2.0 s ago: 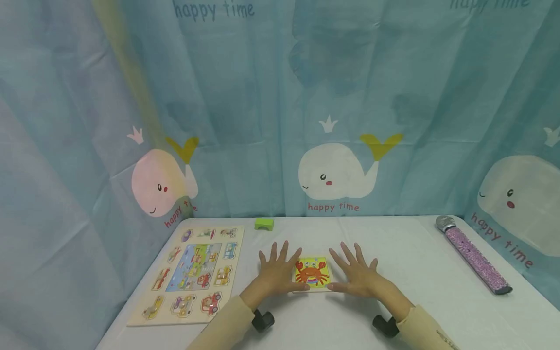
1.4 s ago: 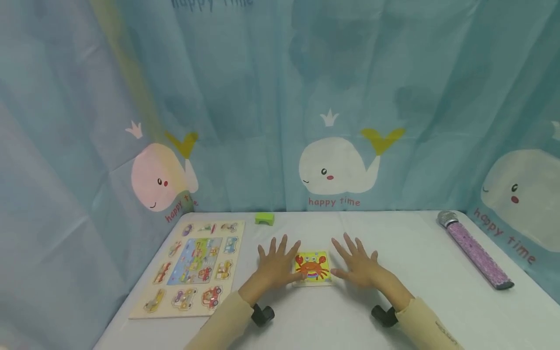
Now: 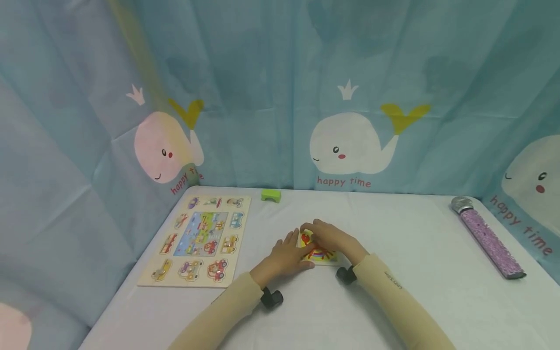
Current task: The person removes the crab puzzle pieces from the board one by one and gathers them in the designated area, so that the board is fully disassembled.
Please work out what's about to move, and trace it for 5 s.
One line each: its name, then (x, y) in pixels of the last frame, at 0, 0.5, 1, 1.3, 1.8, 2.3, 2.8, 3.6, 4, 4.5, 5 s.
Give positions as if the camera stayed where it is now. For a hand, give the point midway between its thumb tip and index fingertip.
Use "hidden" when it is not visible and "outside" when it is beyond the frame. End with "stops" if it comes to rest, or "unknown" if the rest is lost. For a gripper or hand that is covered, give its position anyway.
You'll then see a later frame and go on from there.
crab puzzle corner piece with red claw: (306, 238) (306, 238) (307, 237) (308, 236) (351, 230) stops
right hand: (301, 237) (301, 236) (302, 232) (305, 230) (348, 224) (347, 225) (335, 226) (307, 240) (307, 239) (310, 234) (312, 232)

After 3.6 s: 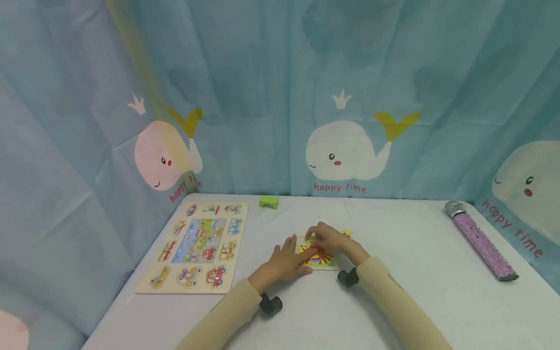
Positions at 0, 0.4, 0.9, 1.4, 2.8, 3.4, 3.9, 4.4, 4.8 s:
yellow puzzle piece with crab eyes: (313, 240) (313, 239) (313, 239) (313, 239) (364, 235) stops
right hand: (304, 245) (304, 244) (308, 240) (310, 238) (363, 232) (355, 227) (318, 245) stops

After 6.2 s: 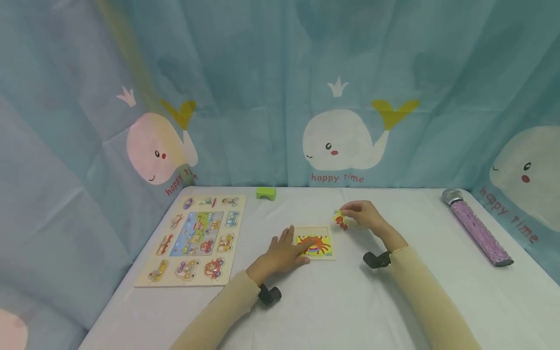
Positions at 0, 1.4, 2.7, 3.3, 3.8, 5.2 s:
yellow corner puzzle piece with red claw: (339, 218) hidden (381, 224) stops
orange and yellow crab side piece: (301, 240) (301, 240) (302, 240) (302, 238) (340, 229) hidden
right hand: (336, 213) (361, 213) (298, 241) (301, 235) (338, 229) (314, 237)

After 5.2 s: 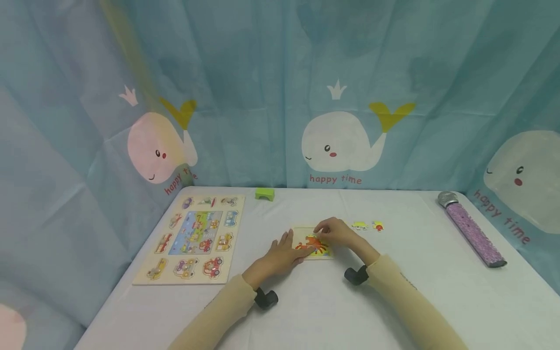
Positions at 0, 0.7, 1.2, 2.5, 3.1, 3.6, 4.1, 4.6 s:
orange crab body puzzle piece: (312, 241) (312, 238) (312, 239) (328, 228) (366, 239) stops
right hand: (312, 237) (306, 240) (304, 238) (327, 225) (366, 235) (363, 240) (343, 237) (315, 243)

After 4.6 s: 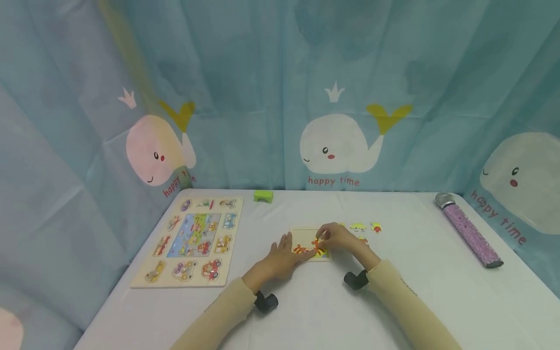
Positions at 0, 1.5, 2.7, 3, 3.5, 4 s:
yellow and orange crab side piece: (320, 243) (320, 242) (364, 236) (381, 244) stops
left hand: (303, 259) (304, 259) (305, 259) (303, 259) (299, 260) (290, 254)
right hand: (313, 244) (317, 240) (362, 233) (382, 241) (377, 237) (305, 247)

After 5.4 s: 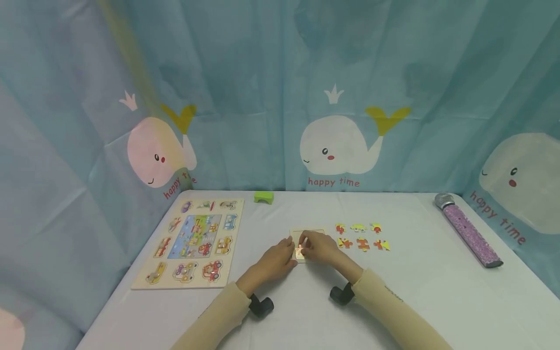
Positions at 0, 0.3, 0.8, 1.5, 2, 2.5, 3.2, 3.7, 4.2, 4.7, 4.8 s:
corner puzzle piece with crab legs: (300, 252) (300, 251) (313, 242) (348, 262) (347, 262) (347, 262) hidden hidden hidden hidden hidden
right hand: (296, 251) (296, 249) (310, 242) (345, 262) (337, 257) (311, 255) stops

